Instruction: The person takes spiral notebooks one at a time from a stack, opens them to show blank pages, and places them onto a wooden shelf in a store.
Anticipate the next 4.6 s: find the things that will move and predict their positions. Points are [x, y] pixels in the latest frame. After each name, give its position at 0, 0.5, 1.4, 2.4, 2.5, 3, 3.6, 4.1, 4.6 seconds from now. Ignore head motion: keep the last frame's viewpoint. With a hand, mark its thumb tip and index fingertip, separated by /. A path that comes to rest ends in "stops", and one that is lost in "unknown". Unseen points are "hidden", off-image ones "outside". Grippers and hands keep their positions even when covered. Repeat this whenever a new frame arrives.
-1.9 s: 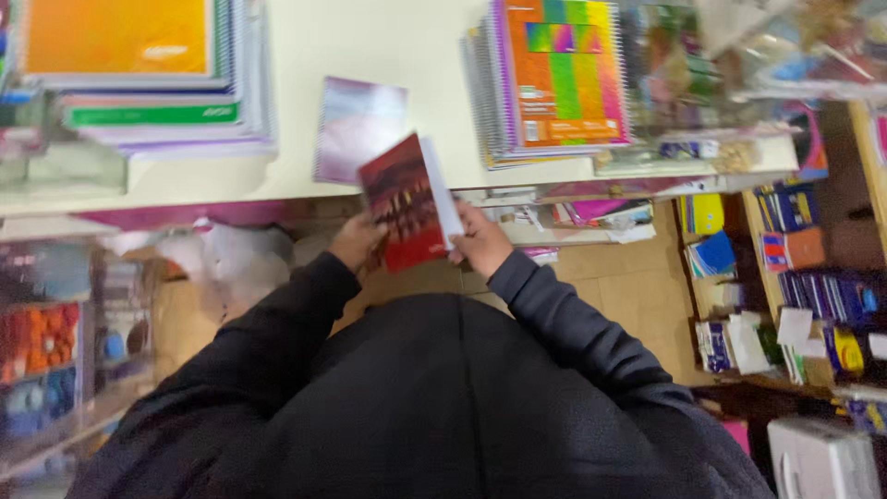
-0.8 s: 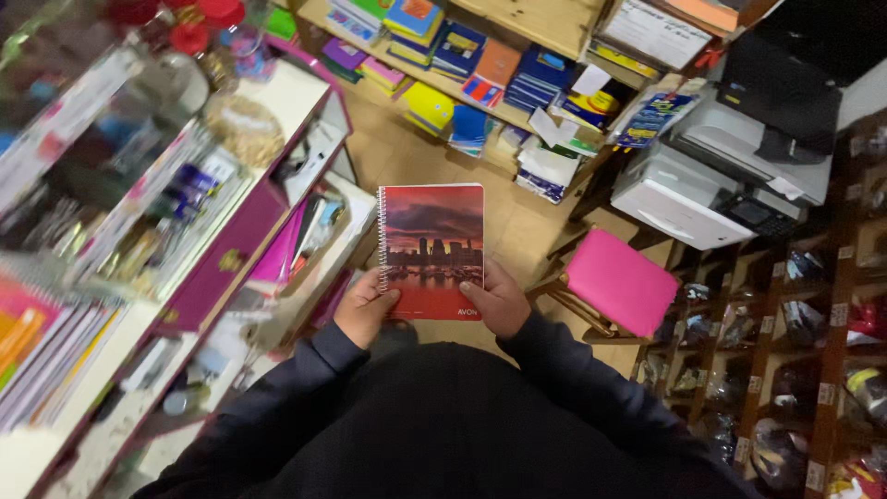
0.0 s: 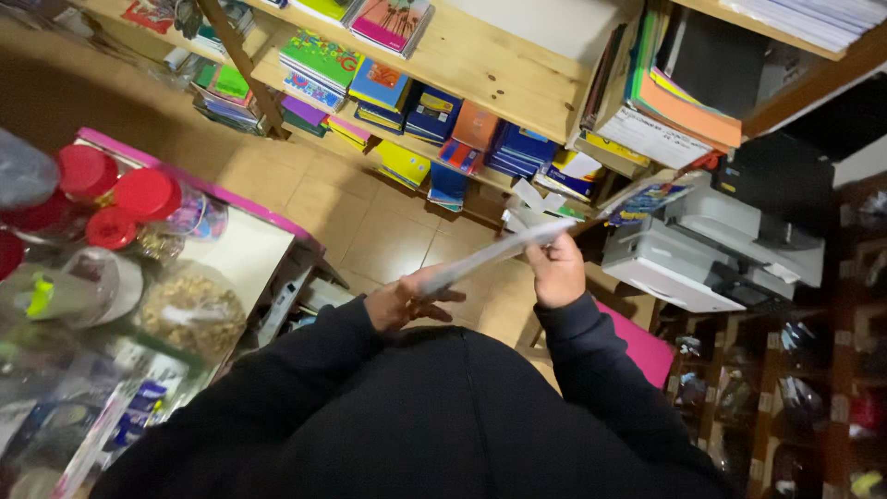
small red Avon spiral notebook with skyline cover: [492, 255] [481, 145] [391, 30] [385, 23] [386, 26] [393, 21] [393, 21] [393, 21] hidden
left hand: [418, 274]/[457, 265] [453, 182]/[449, 171] [391, 64]/[381, 56] [387, 47]/[373, 51] [394, 59]/[381, 52] [409, 129]/[407, 136] [425, 285]/[420, 285] outside outside
right hand: [523, 253]/[527, 247] [534, 138]/[526, 123] [490, 68]/[483, 56] [490, 70]/[485, 61] [493, 75]/[487, 66] [516, 94]/[504, 83] [497, 249]/[481, 248] outside outside

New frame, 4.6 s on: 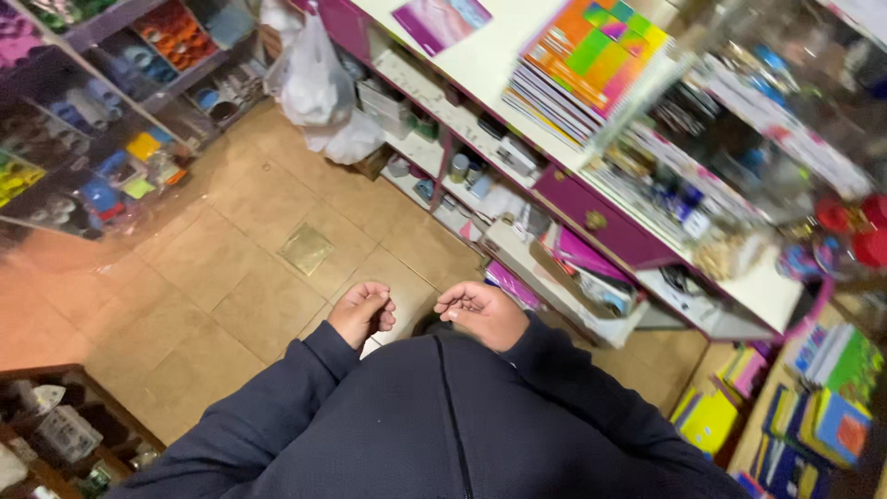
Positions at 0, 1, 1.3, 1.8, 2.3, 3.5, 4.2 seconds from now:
small purple Avon spiral notebook with mountain cover: [441, 19] [441, 19] [450, 10] [435, 4] [434, 20] [498, 255] [681, 437]
left hand: [387, 294]/[385, 290] [443, 55]/[440, 47] [437, 44]/[432, 48] outside outside [458, 243]/[494, 240] [595, 373]/[610, 384]
right hand: [451, 315]/[442, 299] [470, 93]/[465, 92] [452, 78]/[453, 74] [459, 88]/[475, 91] [453, 95]/[464, 93] [473, 300]/[501, 289] [646, 455]/[679, 460]

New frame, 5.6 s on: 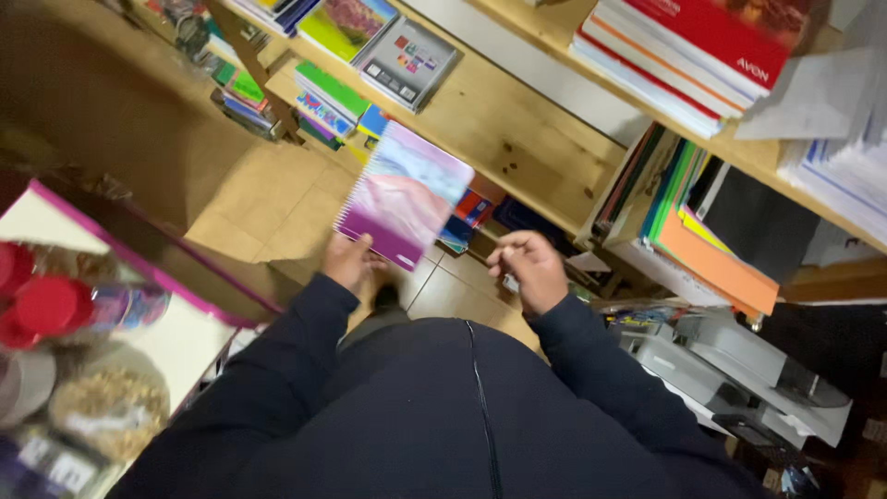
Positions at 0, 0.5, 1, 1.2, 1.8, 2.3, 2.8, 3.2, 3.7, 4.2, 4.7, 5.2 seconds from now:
small purple Avon spiral notebook with mountain cover: [405, 194] [395, 61] [397, 71] [401, 73] [409, 65] [409, 65] [409, 65] [409, 65] hidden hidden hidden hidden
left hand: [371, 235]/[366, 225] [364, 93]/[367, 90] [376, 77]/[375, 76] [378, 82]/[371, 85] [395, 221]/[395, 222] [365, 382]/[362, 378] outside outside outside outside outside outside
right hand: [510, 246]/[509, 236] [482, 192]/[478, 183] [478, 182]/[475, 173] [480, 185]/[478, 175] [501, 224]/[494, 213] [447, 344]/[437, 341] outside outside outside outside outside outside

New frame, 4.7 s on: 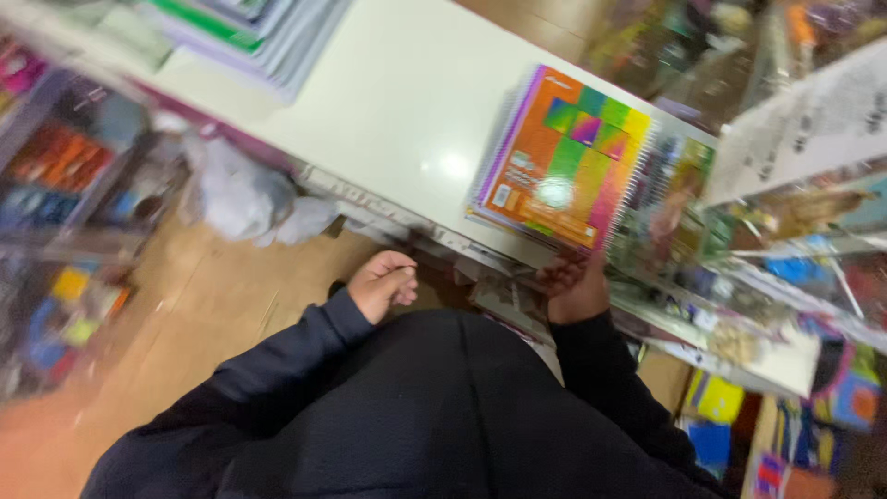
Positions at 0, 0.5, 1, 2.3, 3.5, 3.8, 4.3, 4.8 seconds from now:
orange Gloria spiral notebook with multicolored back: [571, 159] [582, 162] [412, 99] [382, 127] [358, 156] [394, 162] [330, 202] [439, 336]
left hand: [411, 274]/[413, 267] [355, 205]/[361, 200] [326, 94]/[378, 90] [361, 209]/[355, 156] [313, 196]/[302, 174] [321, 216]/[348, 182] [272, 244]/[309, 225] [391, 328]/[431, 287]
right hand: [597, 247]/[571, 256] [594, 241]/[590, 250] [404, 158]/[397, 159] [394, 179]/[400, 159] [423, 243]/[436, 238] [439, 220]/[441, 212] [301, 281]/[306, 267] [422, 456]/[436, 455]

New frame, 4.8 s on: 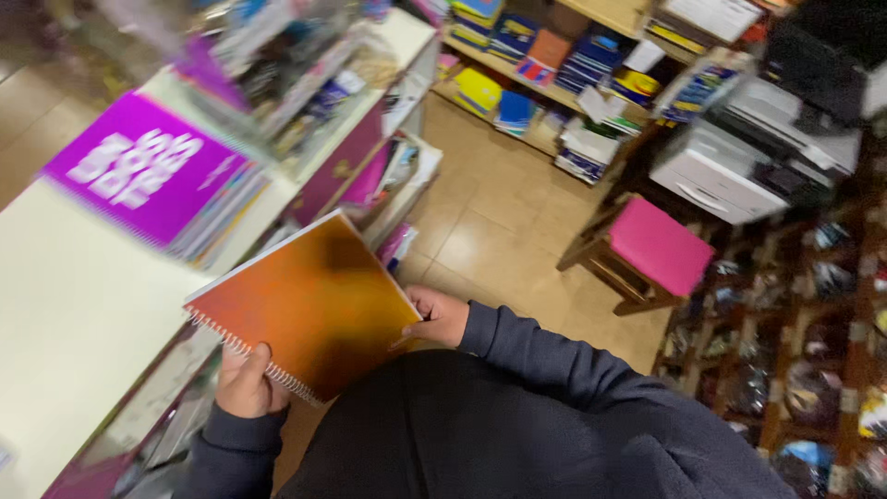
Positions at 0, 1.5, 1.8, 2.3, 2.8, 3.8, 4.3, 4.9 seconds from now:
orange Gloria spiral notebook with multicolored back: [305, 305] [583, 37] [595, 5] [548, 1] outside outside outside outside
left hand: [265, 344]/[243, 304] [539, 64]/[534, 53] [560, 24]/[561, 22] [519, 27]/[516, 26] outside outside/[509, 8] outside [514, 129]/[509, 134]
right hand: [401, 332]/[402, 319] [602, 60]/[607, 51] [615, 18]/[617, 14] [603, 19]/[595, 23] outside/[598, 1] outside outside/[600, 3] [622, 50]/[611, 55]

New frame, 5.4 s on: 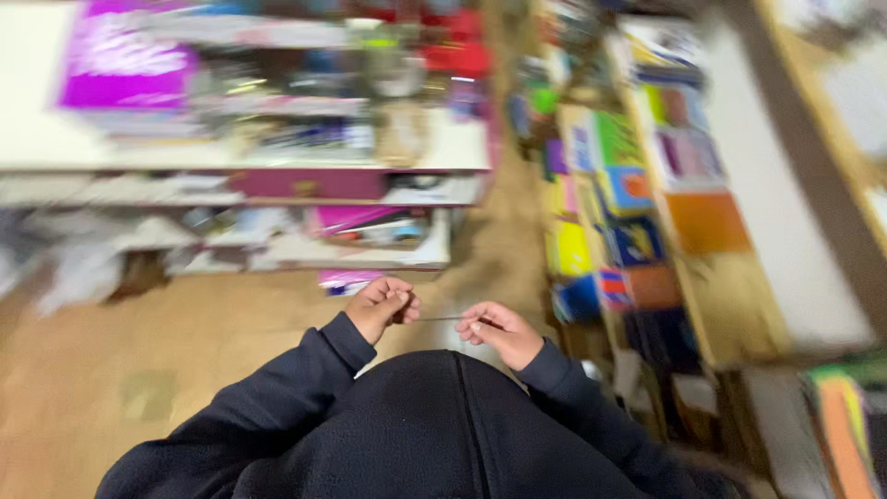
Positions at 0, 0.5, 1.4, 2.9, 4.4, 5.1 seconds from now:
purple UN DOS TRES spiral notebook: [130, 55] [130, 55] [121, 51] outside outside [101, 294]
left hand: [406, 297]/[407, 288] [115, 393]/[119, 385] [63, 117]/[53, 102] outside outside [22, 267]/[79, 238]
right hand: [471, 326]/[464, 317] [206, 329]/[202, 316] [141, 153]/[163, 102] outside/[49, 109] outside [60, 349]/[111, 333]

